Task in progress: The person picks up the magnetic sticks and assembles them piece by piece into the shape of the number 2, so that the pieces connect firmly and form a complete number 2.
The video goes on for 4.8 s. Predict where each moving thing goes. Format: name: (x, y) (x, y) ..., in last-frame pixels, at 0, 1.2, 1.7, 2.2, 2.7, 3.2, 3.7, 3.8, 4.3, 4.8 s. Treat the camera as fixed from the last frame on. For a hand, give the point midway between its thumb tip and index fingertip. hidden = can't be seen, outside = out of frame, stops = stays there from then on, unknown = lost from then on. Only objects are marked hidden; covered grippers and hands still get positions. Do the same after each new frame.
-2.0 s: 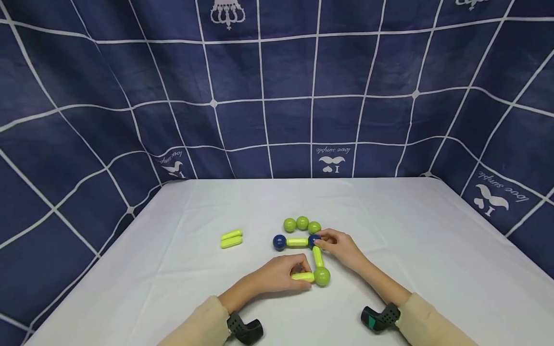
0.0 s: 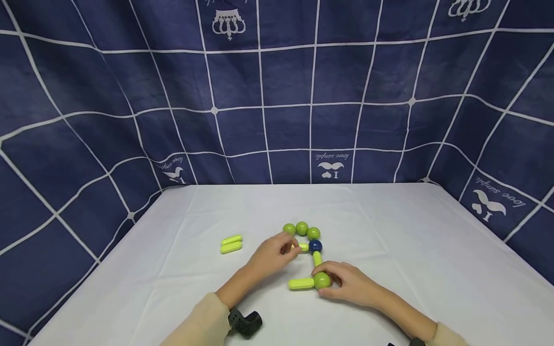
green magnetic ball: (289, 229) (292, 231) (289, 266) (284, 276) (283, 279) stops
left hand: (297, 253) (294, 231) (292, 268) (284, 280) (285, 283) (284, 289) (286, 288) (286, 288) (287, 286) (273, 258)

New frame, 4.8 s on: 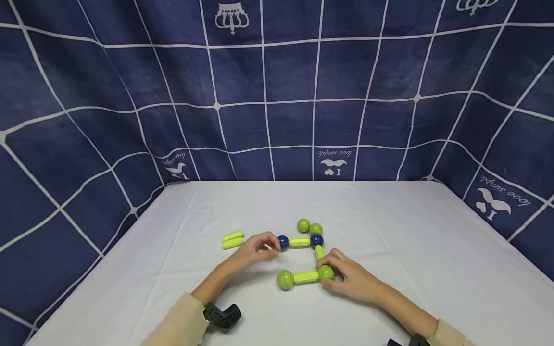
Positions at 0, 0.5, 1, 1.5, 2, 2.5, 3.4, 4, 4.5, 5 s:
lime magnetic stick: (233, 235) (233, 235) (232, 234) (233, 227) (257, 244) (263, 261) (262, 288) (270, 289) (274, 295) (280, 300)
left hand: (275, 254) (233, 230) (235, 235) (235, 228) (258, 234) (264, 250) (266, 279) (271, 280) (276, 282) (286, 284)

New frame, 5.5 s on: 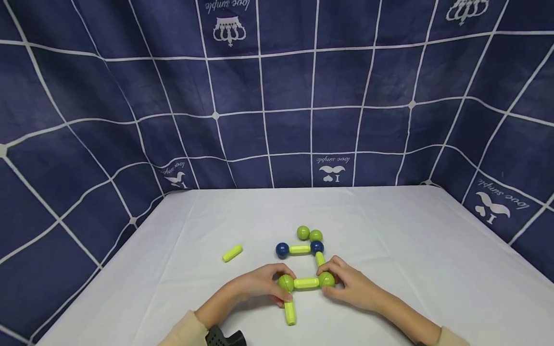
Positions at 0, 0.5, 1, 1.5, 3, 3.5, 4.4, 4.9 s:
green magnetic ball: (316, 235) (316, 235) (316, 235) (316, 235) (314, 234) (317, 232) (308, 313) (297, 329)
right hand: (317, 286) (316, 286) (316, 286) (317, 285) (309, 234) (310, 233) (300, 321) (288, 340)

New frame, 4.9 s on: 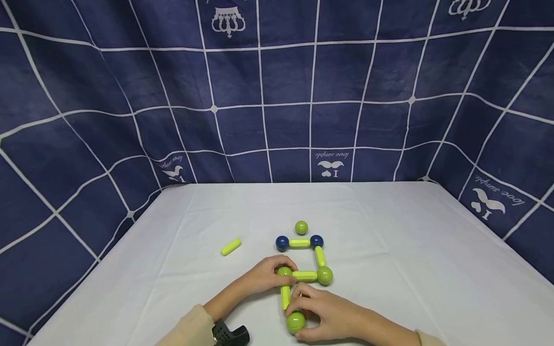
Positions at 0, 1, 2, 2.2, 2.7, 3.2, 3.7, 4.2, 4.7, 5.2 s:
magnetic assembly of blue and green balls and lime sticks: (320, 257) (320, 257) (320, 254) (319, 252) (317, 245) (317, 240) stops
lime magnetic stick: (305, 276) (305, 276) (305, 274) (304, 273) (302, 264) (301, 258) (300, 254) stops
green magnetic ball: (284, 275) (285, 274) (285, 273) (284, 272) (283, 264) (282, 257) (281, 254) stops
lime magnetic stick: (286, 298) (286, 298) (287, 296) (286, 295) (284, 282) (284, 275) (283, 271) (283, 266) stops
green magnetic ball: (296, 323) (291, 324) (288, 321) (289, 319) (285, 305) (286, 296) (285, 292) stops
lime magnetic stick: (231, 247) (231, 247) (231, 247) (231, 247) (231, 247) (231, 247) (238, 243) (271, 245) (298, 269) (305, 286)
left hand: (294, 281) (295, 279) (295, 278) (294, 276) (283, 253) (235, 239) (233, 250) (267, 250) (296, 276) (304, 293)
right hand: (287, 334) (283, 332) (312, 281) (314, 281) (310, 271) (309, 265) (308, 262) stops

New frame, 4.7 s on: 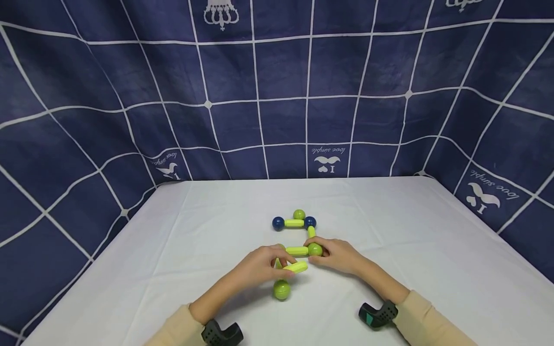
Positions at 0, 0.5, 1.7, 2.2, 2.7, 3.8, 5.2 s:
lime magnetic stick: (295, 267) (302, 285) (305, 288) (302, 284) (302, 284) (306, 290) (306, 289)
left hand: (293, 274) (301, 291) (303, 295) (299, 289) (298, 288) (302, 297) (301, 297)
right hand: (304, 257) (305, 258) (304, 253) (304, 254) (303, 253) (304, 256) (296, 210)

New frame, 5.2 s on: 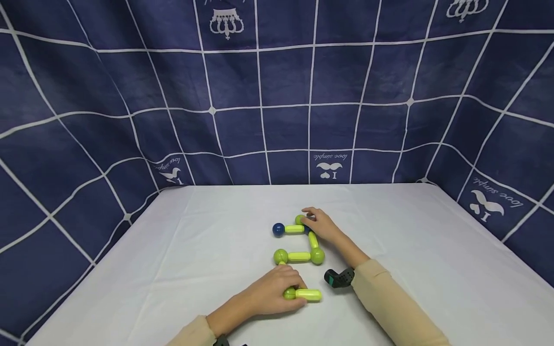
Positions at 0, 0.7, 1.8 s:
green magnetic ball: (299, 220) (302, 215) (329, 278)
right hand: (299, 216) (299, 214) (323, 279)

